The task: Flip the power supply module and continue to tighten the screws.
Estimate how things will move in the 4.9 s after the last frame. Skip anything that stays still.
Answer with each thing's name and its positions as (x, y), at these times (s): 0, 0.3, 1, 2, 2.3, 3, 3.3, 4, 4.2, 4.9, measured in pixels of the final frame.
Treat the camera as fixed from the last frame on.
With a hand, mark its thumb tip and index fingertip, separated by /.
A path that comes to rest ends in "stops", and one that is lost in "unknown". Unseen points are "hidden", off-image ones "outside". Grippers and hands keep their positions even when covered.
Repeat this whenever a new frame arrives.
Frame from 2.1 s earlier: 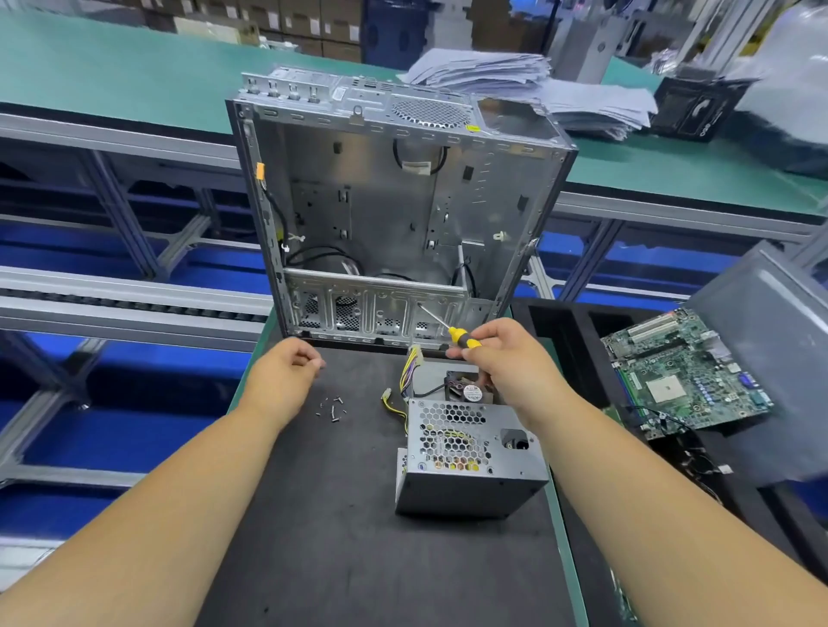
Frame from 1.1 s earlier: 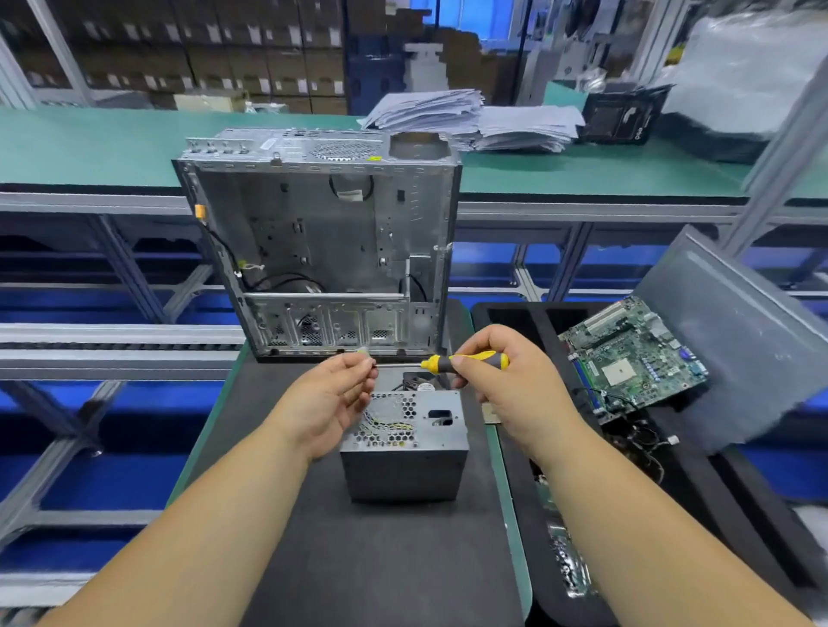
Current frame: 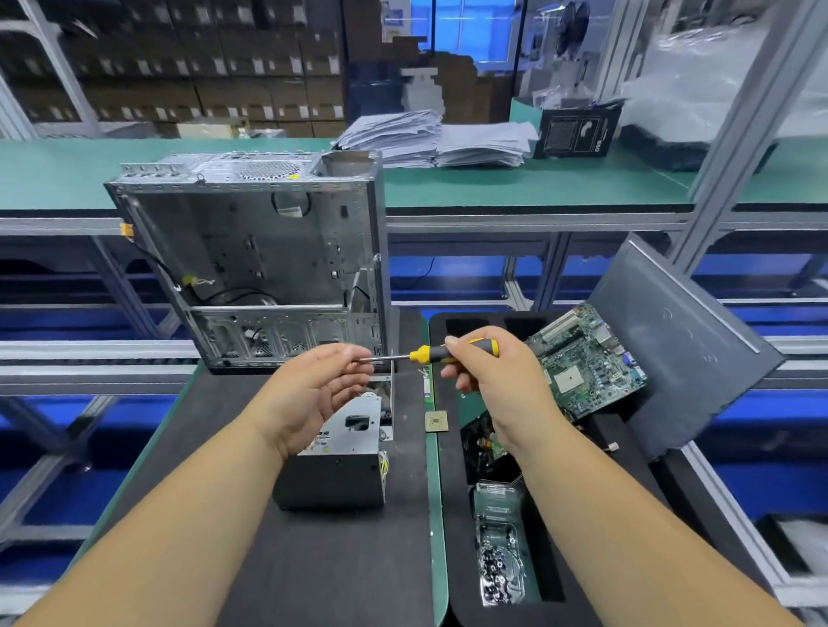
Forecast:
yellow and black screwdriver: (428, 354) (452, 342) (414, 353) (389, 370) (380, 369) (361, 370) stops
small screw: (360, 361) (385, 340) (356, 363) (349, 407) (346, 409) stops
left hand: (350, 346)/(368, 352) (372, 383)/(370, 383) (353, 428)/(368, 430) (365, 415)/(372, 422) (366, 415)/(375, 423) (368, 415)/(373, 424) (368, 415)/(375, 420) (369, 415)/(377, 420) (368, 415)/(369, 419) (369, 414)/(369, 417)
right hand: (452, 339)/(454, 351) (473, 328)/(475, 338) (432, 335)/(436, 343) (392, 351)/(402, 352) (377, 352)/(389, 352) (343, 337)/(376, 338) (346, 334)/(364, 331) (355, 330)/(347, 311) (339, 328)/(347, 310) (342, 324)/(361, 337)

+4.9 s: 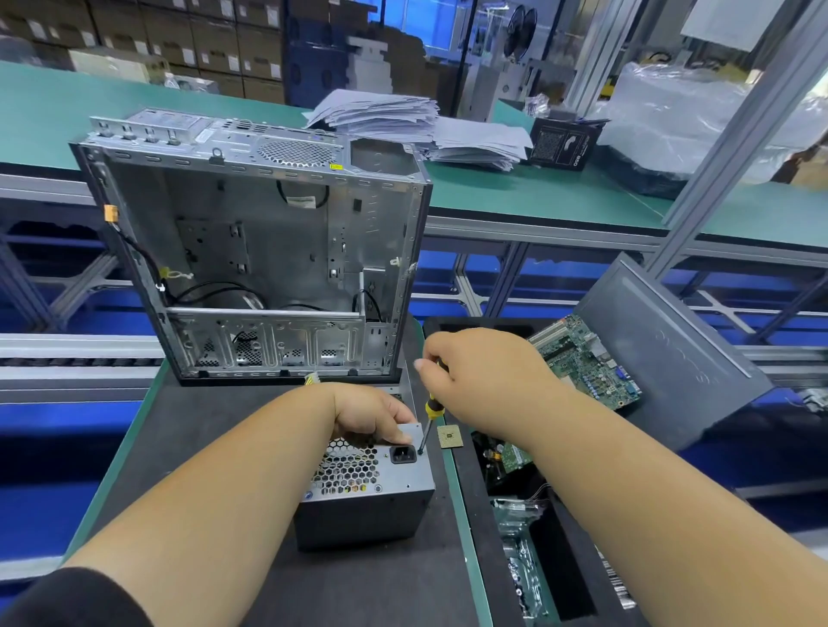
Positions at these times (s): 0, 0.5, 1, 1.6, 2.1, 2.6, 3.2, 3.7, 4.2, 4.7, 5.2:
right hand: (418, 354)/(433, 366) (429, 363)/(417, 353) (428, 362)/(416, 368) (429, 359)/(411, 350) (418, 359)/(422, 355) (413, 361)/(415, 354) (422, 365)/(411, 351) (429, 370)/(403, 339) (428, 367)/(405, 336) (426, 365)/(406, 340) (419, 366)/(417, 357)

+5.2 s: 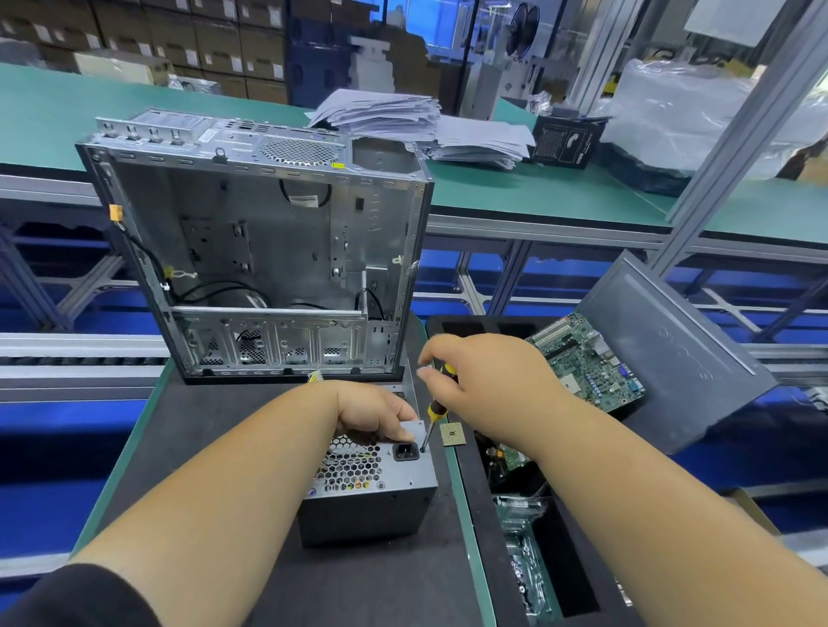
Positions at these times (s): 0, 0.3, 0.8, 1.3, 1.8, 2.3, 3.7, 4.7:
yellow and black screwdriver: (437, 407) (435, 406) (439, 406) (440, 405) (438, 406) (428, 349) (276, 355) (337, 335)
left hand: (406, 437)/(406, 445) (407, 437)/(405, 448) (408, 437)/(409, 445) (406, 440)/(408, 447) (406, 438)/(412, 446) (376, 388)/(388, 376) (237, 429)/(243, 426) (252, 362)/(255, 354)
right hand: (421, 363)/(419, 354) (428, 366)/(409, 341) (424, 363)/(413, 342) (428, 376)/(443, 375) (425, 364)/(447, 366) (464, 331)/(451, 336) (307, 346)/(295, 351) (377, 320)/(362, 321)

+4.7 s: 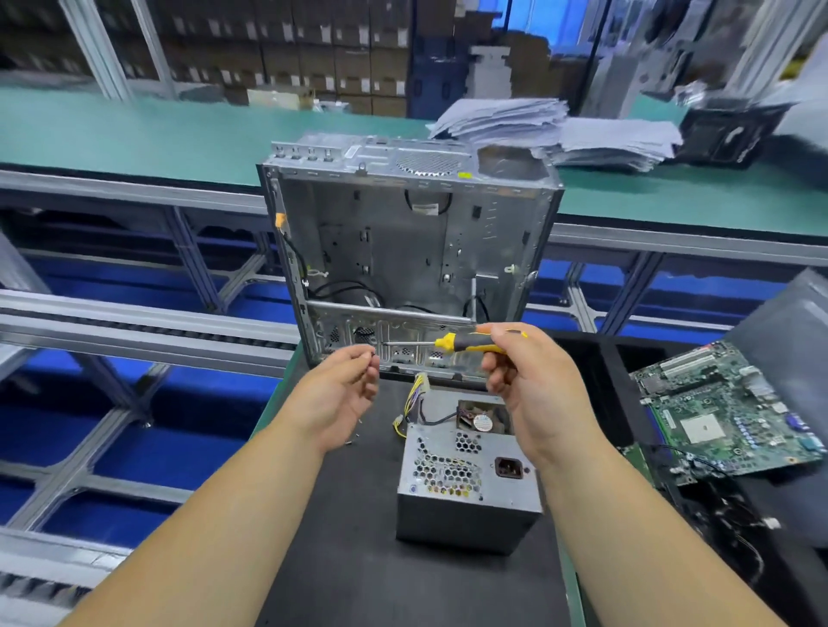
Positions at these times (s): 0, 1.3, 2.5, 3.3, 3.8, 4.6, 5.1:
yellow and black screwdriver: (453, 341) (629, 439) (568, 416) (535, 422) (516, 425) (505, 422) (501, 425)
small screw: (374, 349) (507, 420) (473, 419) (496, 466) (491, 466) stops
left hand: (370, 358)/(373, 351) (498, 422)/(507, 423) (462, 424)/(468, 418) (481, 472)/(495, 445) (474, 469)/(491, 461) stops
right hand: (495, 331)/(478, 330) (671, 433)/(644, 425) (607, 394)/(596, 406) (538, 395)/(558, 402) (510, 397)/(530, 398) (490, 367)/(524, 389) (493, 378)/(484, 355)

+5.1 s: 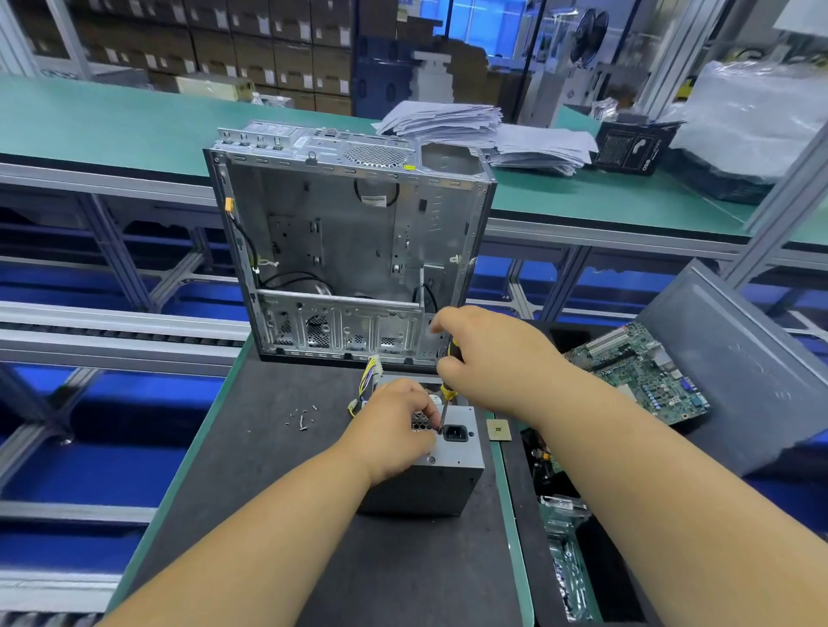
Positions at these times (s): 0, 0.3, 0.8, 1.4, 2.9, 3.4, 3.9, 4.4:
right hand: (441, 347)/(432, 328) (432, 340)/(445, 334) (435, 334)/(452, 343) (445, 343)/(426, 324) (430, 344)/(441, 340) (429, 349)/(451, 354) (435, 350)/(449, 352) (446, 353)/(438, 339)

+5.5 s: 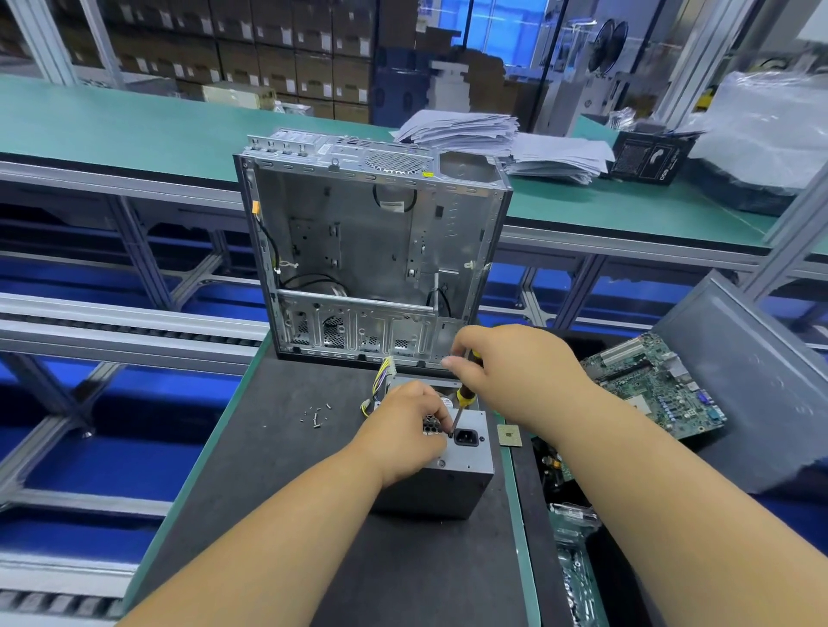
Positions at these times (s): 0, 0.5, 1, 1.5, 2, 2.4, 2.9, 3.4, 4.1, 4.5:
yellow and black screwdriver: (466, 393) (462, 397) (461, 395) (463, 391) (505, 367) (516, 388) (511, 435) (505, 502) (486, 395) (427, 368)
grey power supply module: (432, 458) (433, 457) (432, 457) (433, 455) (431, 455) (432, 462) (454, 483) (441, 498) (430, 495) (425, 491)
small screw: (483, 438) (483, 438) (483, 438) (483, 438) (483, 438) (487, 469) hidden hidden hidden hidden
small screw: (452, 434) (451, 435) (450, 435) (451, 433) (450, 437) (452, 464) hidden hidden hidden hidden
left hand: (436, 437)/(451, 433) (437, 438)/(449, 434) (437, 438)/(450, 433) (436, 436)/(453, 424) (443, 443)/(442, 405) (440, 464)/(444, 430) (451, 507)/(446, 481) (445, 559)/(450, 547) (390, 449)/(402, 441) (350, 427)/(364, 417)
right hand: (446, 351)/(452, 344) (453, 360)/(441, 332) (442, 364)/(453, 356) (450, 360)/(472, 354) (530, 377)/(520, 382) (520, 423)/(500, 403) (482, 449)/(479, 452) (477, 529)/(480, 530) (476, 416)/(472, 415) (434, 404)/(437, 383)

